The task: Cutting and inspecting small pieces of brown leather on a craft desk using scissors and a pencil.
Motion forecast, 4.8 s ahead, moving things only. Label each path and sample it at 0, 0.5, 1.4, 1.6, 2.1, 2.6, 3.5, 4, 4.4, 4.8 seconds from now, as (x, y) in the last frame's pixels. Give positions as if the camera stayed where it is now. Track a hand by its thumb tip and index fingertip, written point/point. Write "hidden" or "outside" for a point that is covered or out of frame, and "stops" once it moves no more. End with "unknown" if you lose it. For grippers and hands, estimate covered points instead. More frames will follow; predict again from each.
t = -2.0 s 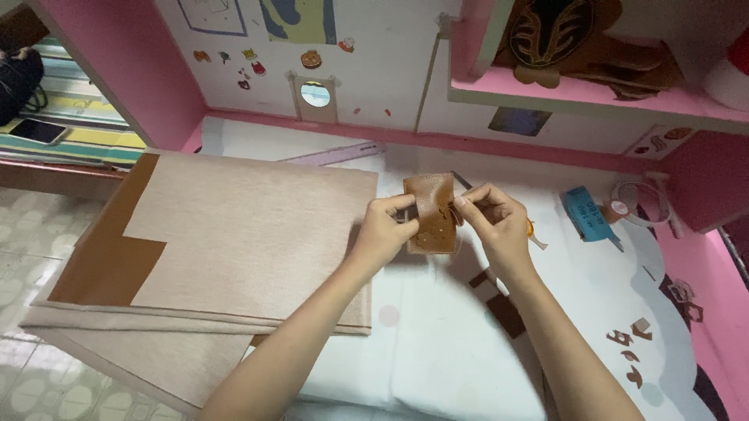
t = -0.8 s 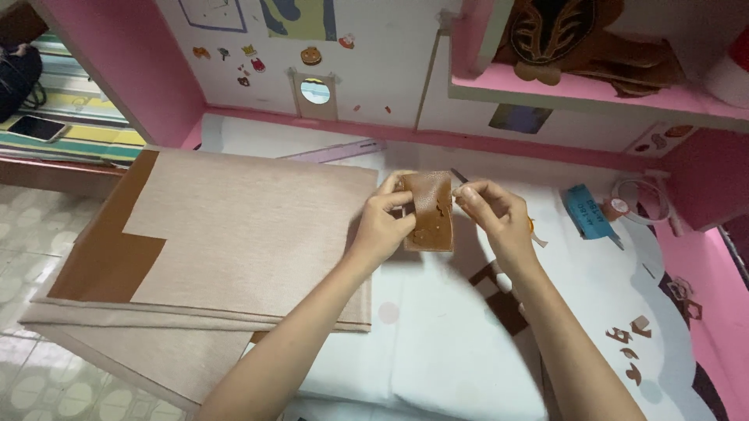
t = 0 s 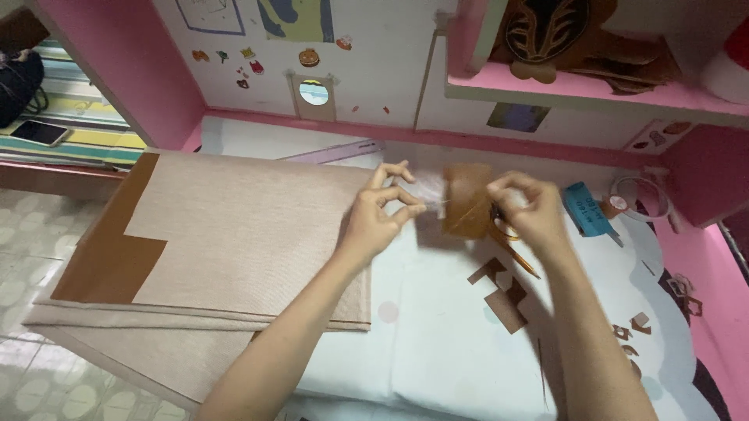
small brown leather card holder: (467, 202) (469, 219) (440, 195) (439, 189) (434, 197) (448, 201) (424, 180) (409, 169) stops
left hand: (420, 212)/(420, 210) (415, 186)/(426, 190) (418, 192)/(419, 188) (417, 192)/(417, 182) (425, 191)/(423, 189) (435, 209)/(431, 200) (415, 190)/(408, 184) (401, 182)/(390, 173) stops
right hand: (492, 189)/(488, 191) (476, 199)/(470, 196) (492, 172)/(464, 186) (454, 194)/(440, 207) (446, 214)/(439, 212) (481, 178)/(479, 170) (559, 159)/(552, 151) (625, 159)/(618, 154) (640, 160)/(629, 156) (642, 156)/(625, 154)

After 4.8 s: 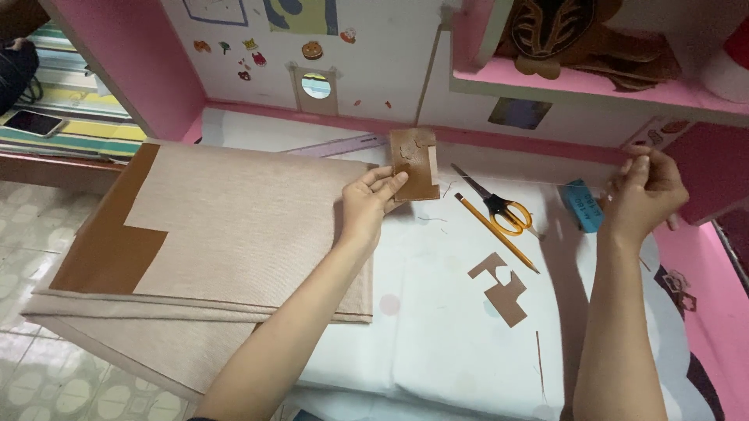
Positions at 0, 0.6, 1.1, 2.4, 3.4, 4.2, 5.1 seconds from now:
small brown leather card holder: (414, 165) (421, 167) (429, 173) (436, 179) stops
left hand: (404, 175)/(395, 168) (409, 174)/(404, 169) (411, 178)/(411, 175) (425, 185)/(425, 179) (421, 184)/(420, 179) (424, 181)/(424, 178) (411, 176)/(418, 173)
right hand: (645, 154)/(629, 151) (526, 213)/(535, 181) (501, 174)/(506, 163) (449, 196)/(446, 189) (445, 201)/(443, 198) (442, 204)/(440, 200) (450, 199)/(448, 198)

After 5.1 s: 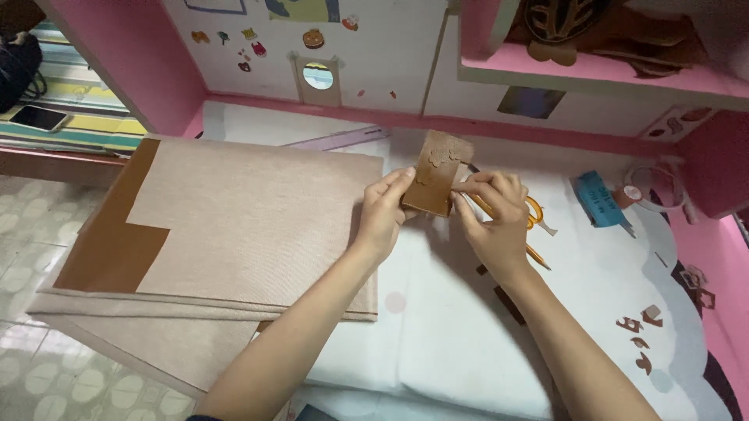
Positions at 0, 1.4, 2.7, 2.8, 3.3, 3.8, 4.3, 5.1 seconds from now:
small brown leather card holder: (438, 173) (440, 177) (451, 181) (452, 182) (453, 184) (455, 185) (454, 185) (463, 177)
left hand: (415, 169)/(422, 166) (430, 186)/(442, 179) (434, 183)/(445, 169) (434, 183)/(446, 170) (437, 188)/(449, 174) (444, 185)/(455, 172) (442, 187)/(452, 173) (447, 193)/(444, 174)
right hand: (455, 193)/(453, 192) (461, 191)/(459, 187) (454, 197)/(457, 197) (455, 197)/(458, 198) (462, 197)/(459, 199) (469, 200)/(467, 202) (464, 200)/(462, 203) (461, 195)/(455, 193)

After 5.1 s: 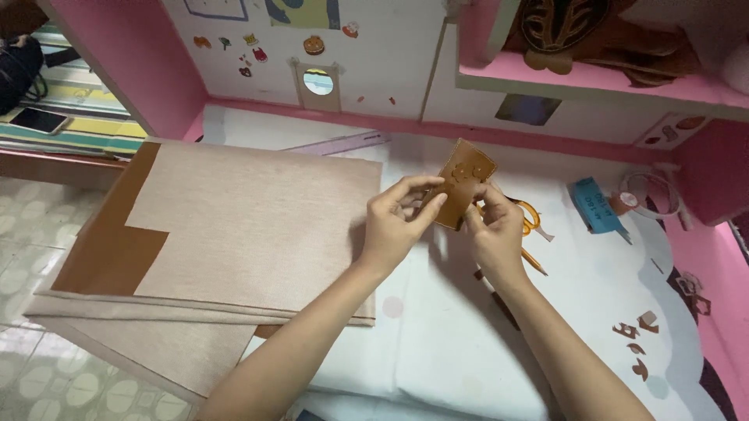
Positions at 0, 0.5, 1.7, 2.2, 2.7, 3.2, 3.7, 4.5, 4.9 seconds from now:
left hand: (446, 199)/(442, 181) (444, 198)/(443, 182) (440, 194)/(432, 178) (443, 198)/(437, 187) (443, 193)/(441, 190) (443, 197)/(442, 195) (445, 200)/(434, 189) (449, 207)/(451, 190) (451, 208)/(452, 193)

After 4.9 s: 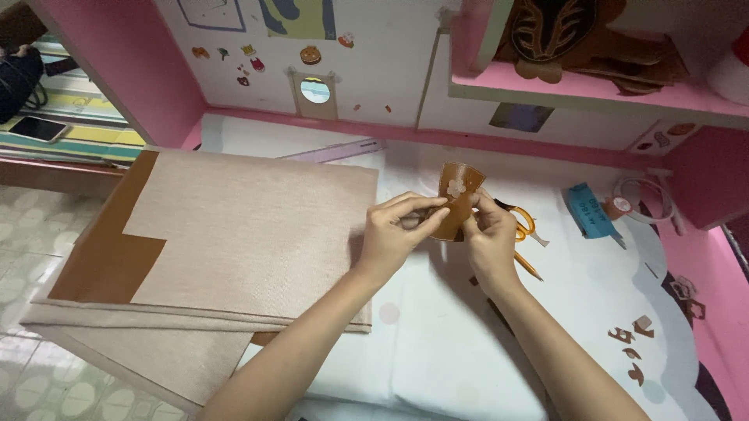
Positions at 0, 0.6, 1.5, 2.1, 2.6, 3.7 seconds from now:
small brown leather card holder: (456, 202) (452, 201) (443, 192) (443, 192) (450, 197) (424, 212)
left hand: (444, 214)/(446, 199) (442, 210)/(439, 194) (427, 197)/(422, 183) (426, 193)/(422, 179) (436, 204)/(427, 192) (427, 193)/(408, 178)

